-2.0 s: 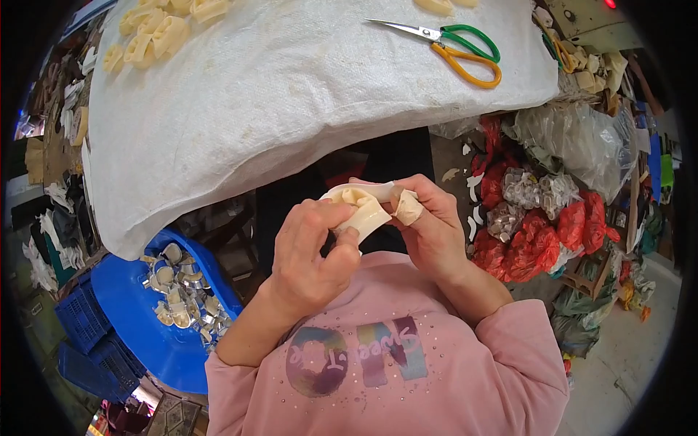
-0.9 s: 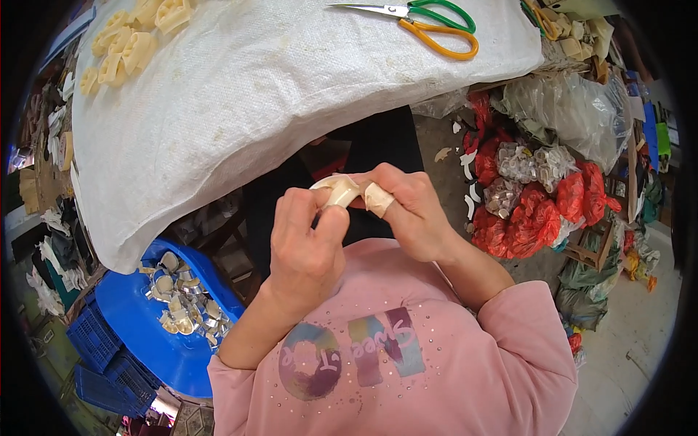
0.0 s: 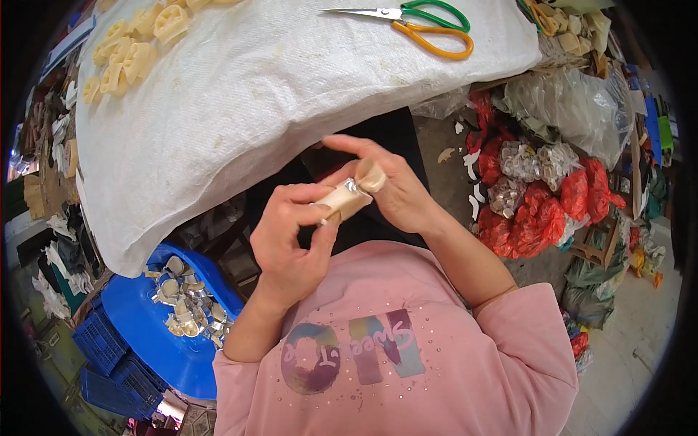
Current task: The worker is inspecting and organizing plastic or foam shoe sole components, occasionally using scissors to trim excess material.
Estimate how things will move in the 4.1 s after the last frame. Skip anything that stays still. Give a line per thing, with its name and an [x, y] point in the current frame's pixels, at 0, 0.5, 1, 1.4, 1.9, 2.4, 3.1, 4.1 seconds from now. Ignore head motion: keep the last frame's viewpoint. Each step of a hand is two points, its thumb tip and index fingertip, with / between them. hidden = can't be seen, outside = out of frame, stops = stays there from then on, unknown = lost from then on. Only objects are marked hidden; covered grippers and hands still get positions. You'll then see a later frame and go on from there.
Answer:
cream heel block with silver wrap: [345, 201] [335, 196] [346, 204] [337, 200] [338, 185] [314, 204] [314, 205] [303, 199]
left hand: [335, 217]/[323, 215] [328, 197]/[311, 198] [337, 203]/[323, 194] [326, 199]/[317, 191] [334, 260]/[324, 202] [294, 195]/[313, 152] [285, 183]/[306, 147] [266, 181]/[280, 138]
right hand: [348, 176]/[327, 146] [342, 180]/[336, 168] [349, 178]/[357, 177] [354, 150]/[336, 148] [353, 207]/[337, 119] [327, 226]/[312, 149] [327, 224]/[304, 161] [317, 199]/[294, 159]

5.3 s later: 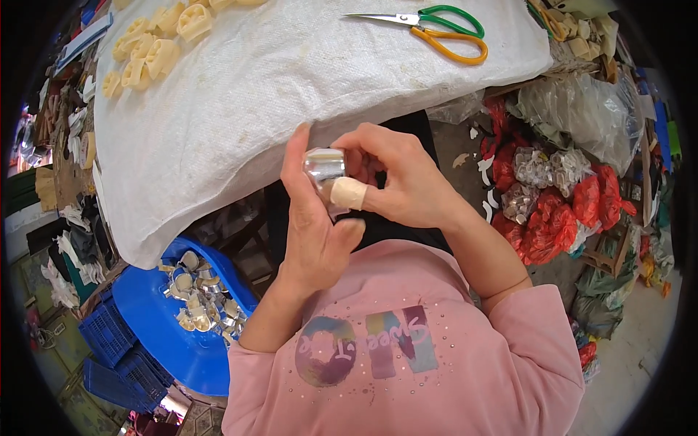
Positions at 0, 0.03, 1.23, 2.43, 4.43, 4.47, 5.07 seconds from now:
cream heel block with silver wrap: [326, 174] [331, 173] [353, 180] [300, 156] [315, 133] [315, 134] [297, 133]
green and orange handled scissors: [426, 25] [426, 25] [426, 25] [426, 25] [401, 185] [401, 185] [435, 169]
left hand: [340, 195]/[294, 127] [359, 204]/[292, 128] [369, 185]/[334, 154] [296, 176]/[288, 117] [325, 155]/[299, 113] [326, 155]/[299, 113] [313, 158]/[282, 106]
right hand: [345, 182]/[337, 155] [343, 187]/[335, 164] [363, 150]/[348, 147] [423, 88]/[414, 52] [393, 219]/[381, 187] [394, 219]/[381, 187] [434, 216]/[424, 144]

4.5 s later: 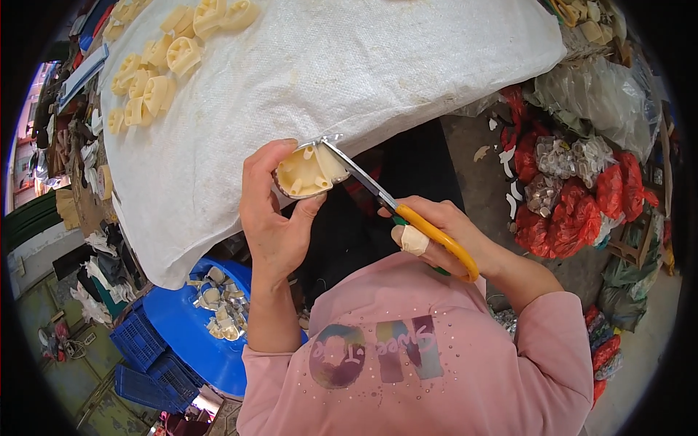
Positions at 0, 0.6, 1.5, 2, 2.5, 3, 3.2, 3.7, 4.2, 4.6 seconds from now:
cream heel block with silver wrap: [310, 169] [290, 174] [307, 184] [300, 178] [303, 122] [308, 116] [303, 115] [302, 121] [304, 118] [311, 108]
green and orange handled scissors: [401, 213] [434, 194] [437, 196] [436, 185] [473, 96] [452, 55] [402, 59] [382, 28] [404, 28] [398, 55]
left hand: [323, 189]/[291, 151] [307, 199]/[273, 146] [326, 209]/[293, 158] [316, 202]/[288, 153] [310, 152]/[286, 105] [299, 147]/[292, 96] [300, 147]/[294, 96] [306, 147]/[291, 98] [305, 149]/[288, 102] [312, 137]/[298, 89]
right hand: [397, 244]/[383, 211] [438, 239]/[424, 166] [466, 207]/[429, 175] [455, 197]/[440, 164] [463, 132]/[467, 68] [428, 78]/[412, 29] [381, 90]/[369, 43] [354, 43]/[343, 17] [365, 36]/[353, 12] [398, 70]/[370, 21]

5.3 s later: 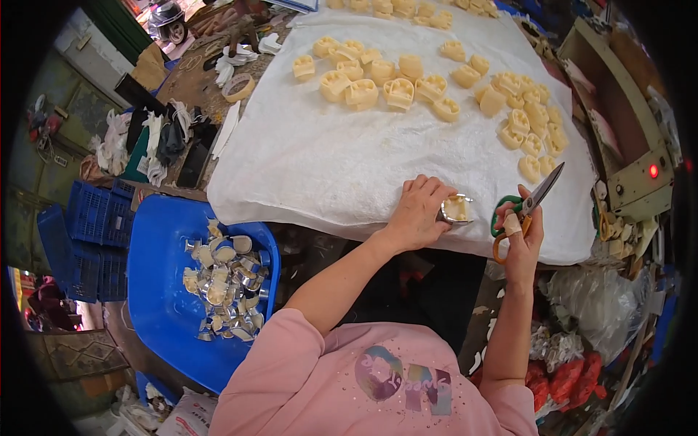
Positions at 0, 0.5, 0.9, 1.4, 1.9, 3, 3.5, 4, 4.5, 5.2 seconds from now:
cream heel block with silver wrap: [455, 208] [254, 232] [231, 275] hidden hidden hidden hidden hidden hidden hidden
green and orange handled scissors: [523, 211] [516, 195] [529, 192] [544, 189] [547, 191] [545, 209] stops
cream plastic heel block: [431, 87] [431, 87] [431, 87] [431, 87] [431, 87] [431, 87] [431, 87] [431, 87] [426, 85] [445, 106]
left hand: [446, 228]/[455, 195] [267, 244]/[243, 229] [245, 276]/[222, 263] [290, 272]/[272, 256] [242, 281]/[218, 273] [300, 133]/[292, 105] [306, 85]/[292, 67] [312, 93]/[304, 66] [304, 92]/[298, 66] [297, 91]/[293, 66]
right hand: [508, 213]/[516, 187] [512, 211]/[514, 183] [527, 208]/[528, 182] [543, 200]/[545, 186] [534, 203]/[536, 187] [513, 206]/[528, 179] [440, 122]/[431, 82] [438, 119]/[423, 93] [434, 114]/[428, 88] [441, 129]/[438, 104]

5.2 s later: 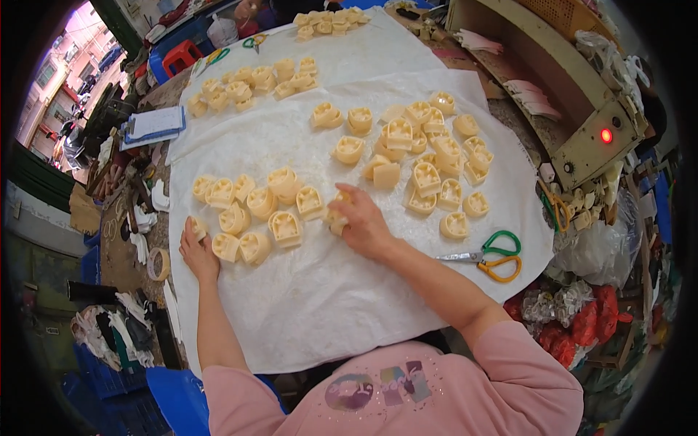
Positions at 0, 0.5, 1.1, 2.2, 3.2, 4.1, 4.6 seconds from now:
cream plastic heel block: [336, 216] [338, 208] [347, 187] [314, 276] [351, 290] stops
cream plastic heel block: hidden [352, 212] [385, 205] [410, 263] [390, 272] stops
cream plastic heel block: hidden [359, 199] [401, 197] [427, 264] [403, 273] [402, 266] [396, 278]
left hand: [206, 239]/[188, 219] [207, 237]/[191, 216] [210, 238]/[186, 218] [315, 274]/[318, 250] [356, 312]/[358, 281] [316, 293]/[303, 264] [268, 256]/[256, 224]
right hand: [347, 226]/[331, 205] [344, 212]/[357, 189] [395, 203]/[410, 184] [406, 270]/[419, 248] [408, 269]/[401, 248] [410, 252]/[396, 219] [289, 244]/[269, 212]

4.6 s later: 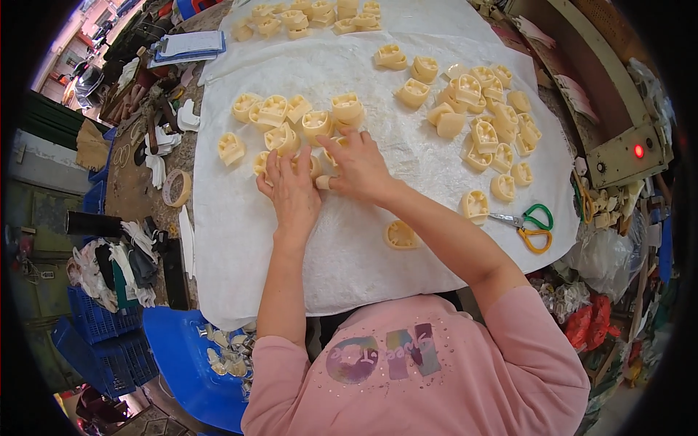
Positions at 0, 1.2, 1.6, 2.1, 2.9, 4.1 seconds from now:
stacked cream heel blocks: [336, 150] [427, 183] stops
stacked cream heel blocks: [302, 166] [248, 178] [364, 190] [382, 185] stops
stacked cream heel blocks: [348, 111] [348, 111] [348, 111] [348, 111] [349, 105] [473, 207]
stacked cream heel blocks: [281, 138] [281, 138] [281, 138] [281, 138] [282, 138] [224, 153]
cream plastic heel block: [263, 165] [263, 165] [263, 165] [263, 165] hidden [248, 168]
left hand: [311, 185]/[307, 148] [272, 183]/[235, 167] [358, 210]/[366, 176] [400, 209]/[408, 163] [297, 149]/[265, 126] [220, 152]/[209, 150]
right hand: [339, 175]/[323, 137] [445, 198]/[417, 174] [443, 202]/[415, 163] [446, 188]/[430, 149] [358, 119]/[343, 89] [478, 231]/[469, 198]

